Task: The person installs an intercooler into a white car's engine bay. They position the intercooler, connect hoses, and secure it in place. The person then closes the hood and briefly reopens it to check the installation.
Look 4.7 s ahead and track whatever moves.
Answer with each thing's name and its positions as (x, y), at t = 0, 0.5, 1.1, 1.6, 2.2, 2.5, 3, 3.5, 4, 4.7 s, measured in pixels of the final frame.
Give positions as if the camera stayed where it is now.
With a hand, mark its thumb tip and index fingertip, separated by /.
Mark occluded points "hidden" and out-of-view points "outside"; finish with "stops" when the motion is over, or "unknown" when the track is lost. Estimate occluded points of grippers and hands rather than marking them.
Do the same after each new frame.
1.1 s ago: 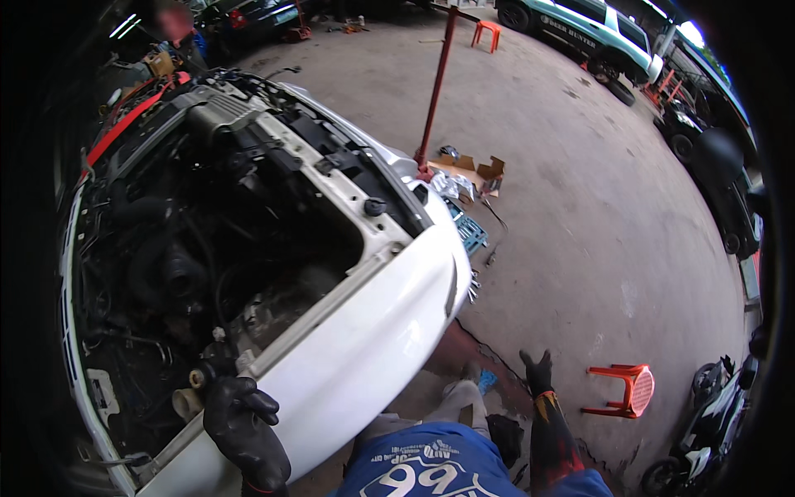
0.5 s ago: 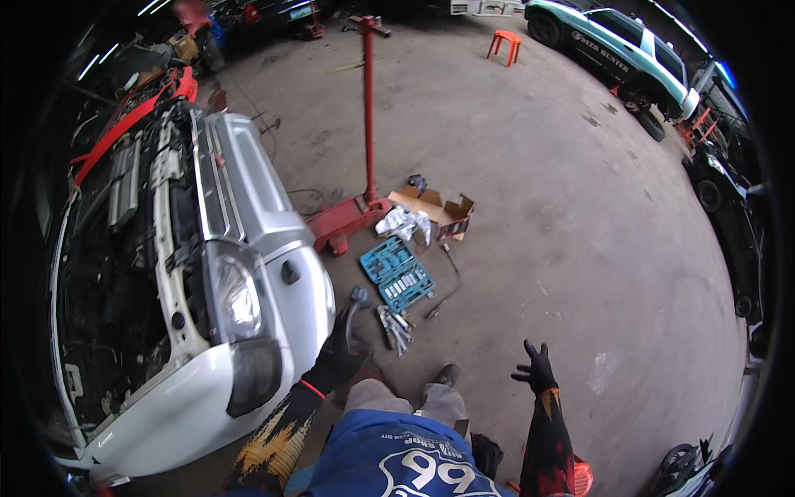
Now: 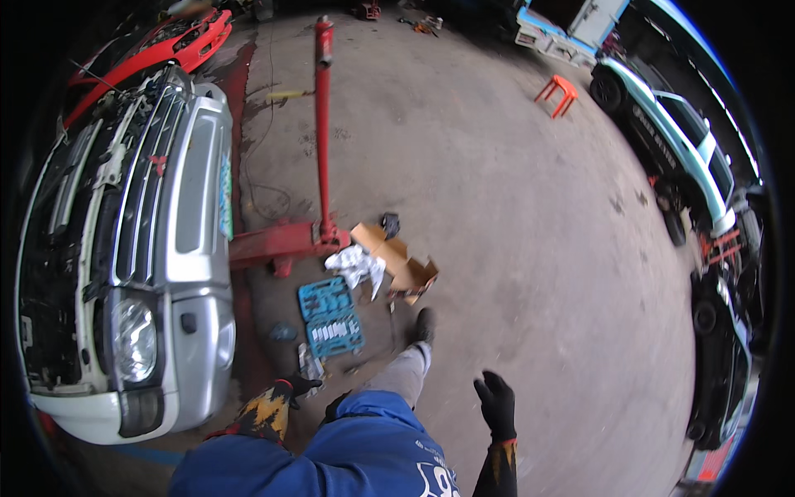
left hand: (315, 385)/(310, 382) (456, 167)/(440, 166) (423, 246)/(435, 255) (311, 124)/(300, 133) (174, 156)/(167, 171) (76, 256)/(68, 271) (77, 263)/(69, 279) (79, 260)/(76, 285) stops
right hand: (477, 384)/(485, 375) (540, 331)/(541, 309) (437, 74)/(446, 77) (279, 85)/(271, 82) (118, 140)/(111, 139) (114, 160)/(105, 153) (101, 145)/(99, 144) (43, 202)/(46, 197) (50, 197)/(50, 203) (49, 202)/(47, 208)

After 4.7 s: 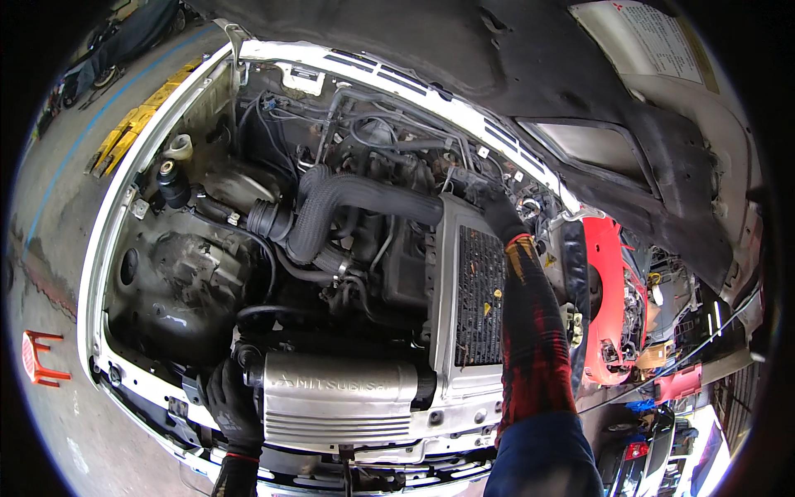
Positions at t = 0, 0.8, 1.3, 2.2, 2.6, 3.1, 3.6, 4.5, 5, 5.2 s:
silver intercooler assembly with black hose: (437, 313) (437, 313) (437, 313) (437, 313) (431, 308) (441, 313) (470, 375) (509, 479) outside outside
left hand: (259, 384)/(225, 360) (259, 381)/(226, 358) (257, 377)/(228, 353) (329, 463)/(335, 449) (327, 429)/(338, 430) (342, 459)/(346, 450) outside outside outside outside
right hand: (477, 202)/(470, 191) (481, 191)/(487, 192) (536, 241)/(528, 232) (503, 355)/(502, 348) (519, 319)/(503, 313) (512, 328)/(506, 317) (556, 392)/(555, 365) outside/(586, 472) outside/(549, 483) (513, 495)/(518, 479)

